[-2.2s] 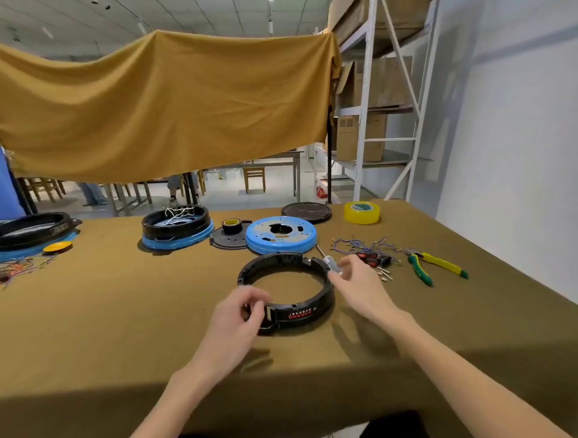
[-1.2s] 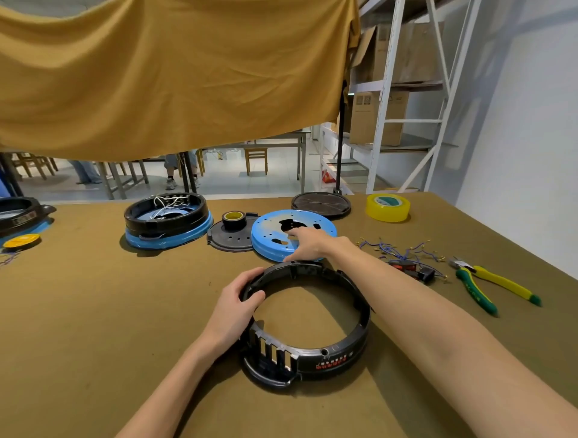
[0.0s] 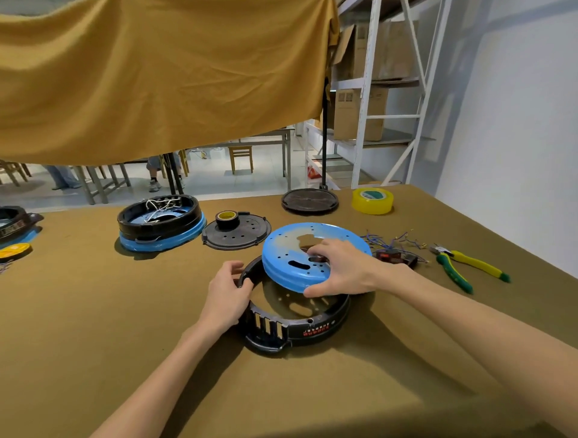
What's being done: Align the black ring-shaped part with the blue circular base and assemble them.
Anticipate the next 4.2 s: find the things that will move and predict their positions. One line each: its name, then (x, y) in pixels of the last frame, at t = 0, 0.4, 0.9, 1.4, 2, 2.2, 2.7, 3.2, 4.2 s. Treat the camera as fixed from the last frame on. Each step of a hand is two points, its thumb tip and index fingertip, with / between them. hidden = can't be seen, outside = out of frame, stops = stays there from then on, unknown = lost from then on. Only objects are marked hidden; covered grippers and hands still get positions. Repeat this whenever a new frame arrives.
black plastic ring: (294, 303) (293, 303) (247, 295) (216, 282) (243, 266) (244, 269) (280, 286) stops
blue circular base: (316, 255) (317, 264) (331, 251) (317, 238) (301, 292) (292, 294) (283, 296) stops
left hand: (247, 276)/(242, 259) (252, 286)/(249, 270) (201, 280)/(204, 279) (163, 286)/(164, 281) (195, 284)/(190, 277) (196, 284)/(190, 277) (240, 273)/(241, 277) (232, 263)/(238, 261) (228, 261)/(240, 256)
right hand: (302, 288)/(307, 250) (303, 297)/(307, 256) (327, 289)/(321, 247) (309, 273)/(310, 233) (283, 344)/(281, 290) (304, 302)/(306, 283) (317, 250)/(325, 260) (314, 270)/(326, 270) (321, 256)/(335, 267)

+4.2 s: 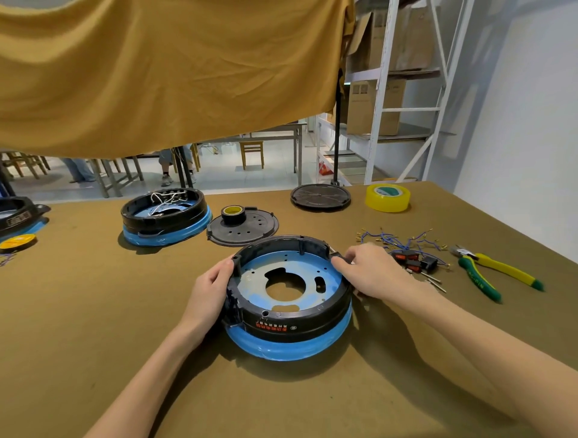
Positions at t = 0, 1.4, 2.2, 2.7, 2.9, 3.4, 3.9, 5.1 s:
left hand: (230, 258)/(244, 254) (228, 266)/(228, 259) (236, 267)/(237, 256) (236, 259)/(243, 258) (239, 267)/(241, 259) (240, 269)/(239, 260) (238, 264)/(239, 253) (240, 261)/(241, 254)
right hand: (331, 256)/(346, 268) (320, 243)/(319, 235) (324, 248)/(323, 241) (323, 258)/(333, 248) (330, 252)/(324, 255) (325, 246)/(319, 253) (328, 246)/(321, 246) (336, 251)/(324, 245)

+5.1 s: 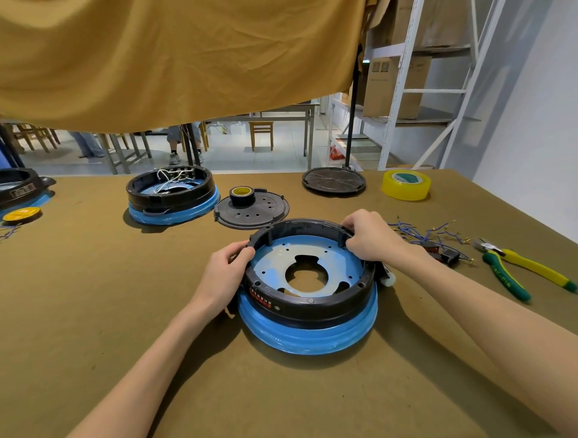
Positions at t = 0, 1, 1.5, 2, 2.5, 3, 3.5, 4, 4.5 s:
black plastic ring: (308, 272) (306, 276) (307, 276) (307, 275) (306, 276) (309, 276) (312, 277) (307, 276) (317, 283)
blue circular base: (308, 289) (306, 290) (307, 290) (307, 290) (306, 291) (312, 293) (312, 295) (306, 291) (319, 295)
gray-handled screwdriver: (384, 275) (384, 275) (384, 275) (384, 275) (384, 275) (390, 272) (397, 270) (402, 267) (409, 265)
left hand: (249, 246)/(249, 238) (249, 246)/(249, 236) (247, 248)/(247, 239) (250, 249)/(249, 239) (257, 237)/(248, 216) (363, 282)/(364, 254) (366, 284)/(359, 255) (263, 237)/(272, 247) (270, 271)/(256, 256)
right hand: (351, 240)/(338, 232) (340, 241)/(337, 235) (336, 241)/(334, 235) (337, 229)/(342, 247) (338, 231)/(332, 237) (372, 257)/(366, 251) (405, 261)/(389, 260) (362, 260)/(371, 263) (339, 243)/(339, 247)

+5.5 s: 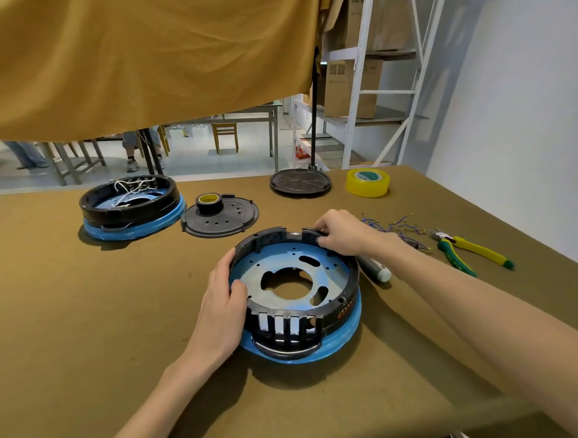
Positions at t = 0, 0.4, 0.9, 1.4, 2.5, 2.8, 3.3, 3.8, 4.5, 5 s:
black plastic ring: (293, 289) (294, 290) (295, 291) (296, 290) (296, 290) (296, 290) (294, 285) (295, 288) (280, 282) (266, 257)
blue circular base: (293, 296) (294, 297) (295, 298) (297, 297) (297, 297) (297, 297) (295, 294) (294, 297) (280, 291) (276, 274)
left hand: (239, 275)/(234, 243) (239, 276)/(235, 244) (238, 275)/(236, 244) (271, 252)/(244, 211) (313, 264)/(337, 260) (328, 297)/(345, 293) (332, 318)/(346, 297) (342, 350)/(342, 298) (330, 335)/(327, 285) (318, 307)/(306, 257)
right hand: (318, 237)/(310, 234) (321, 237)/(313, 232) (324, 240)/(315, 237) (376, 216)/(374, 231) (344, 289)/(340, 286) (346, 296)/(342, 291) (362, 299)/(354, 285) (361, 292)/(368, 296) (346, 284)/(351, 297) (333, 266)/(327, 266)

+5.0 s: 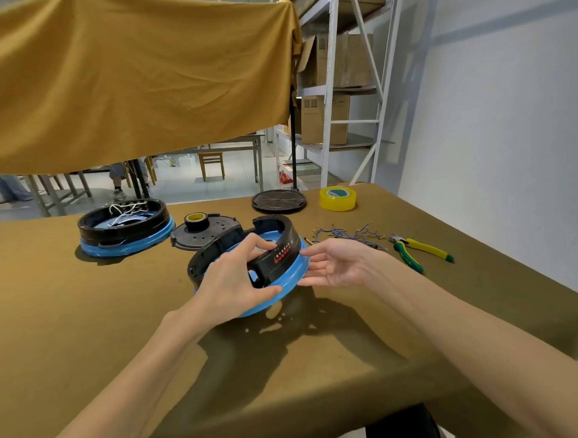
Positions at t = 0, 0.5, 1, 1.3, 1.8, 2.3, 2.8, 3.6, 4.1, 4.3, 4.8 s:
black plastic ring: (244, 256) (249, 223) (256, 249) (255, 250) (245, 274) (259, 284) (266, 287) (269, 287) stops
blue circular base: (253, 271) (259, 242) (296, 254) (282, 256) (275, 250) (273, 254) (276, 258) (276, 260) stops
left hand: (285, 289)/(273, 250) (281, 252)/(253, 199) (236, 220)/(231, 215) (235, 216)/(229, 223) (194, 251)/(203, 261) (216, 268)/(225, 273) (223, 276)/(230, 278) (222, 275)/(229, 287) (229, 265)/(232, 288) (226, 262)/(230, 291) (232, 267)/(233, 281)
right hand: (299, 260)/(296, 263) (289, 213)/(285, 214) (283, 211)/(284, 202) (252, 231)/(246, 231) (234, 263)/(225, 238) (239, 292)/(220, 272) (229, 287)/(227, 279) (229, 297)/(228, 282) (232, 285)/(236, 259) (226, 284)/(231, 258) (225, 284)/(230, 263)

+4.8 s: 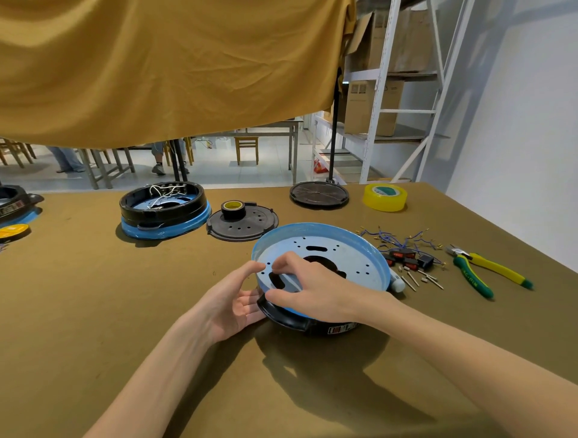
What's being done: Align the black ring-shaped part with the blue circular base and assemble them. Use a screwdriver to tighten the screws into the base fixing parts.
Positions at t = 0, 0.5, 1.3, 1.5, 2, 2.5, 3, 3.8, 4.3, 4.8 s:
black plastic ring: (312, 296) (312, 291) (323, 287) stops
blue circular base: (321, 268) (320, 266) (333, 262) stops
small silver screw: hidden hidden (357, 221) (296, 251) (278, 249) (277, 251) (278, 254) (278, 258) (282, 254) (276, 258)
left hand: (273, 270)/(271, 283) (273, 261)/(264, 285) (283, 249)/(272, 275) (282, 248)/(273, 273) (278, 247)/(273, 269) (277, 247)/(272, 269) (280, 250)/(273, 273) (282, 249)/(278, 275) (275, 268)/(277, 278) (280, 277)/(283, 277)
right hand: (266, 290)/(271, 264) (404, 262)/(399, 261) (359, 225)/(356, 216) (301, 244)/(303, 238) (280, 242)/(281, 240) (280, 244)/(279, 243) (286, 249)/(274, 248) (279, 254)/(273, 253) (282, 247)/(282, 251) (275, 252)/(280, 254)

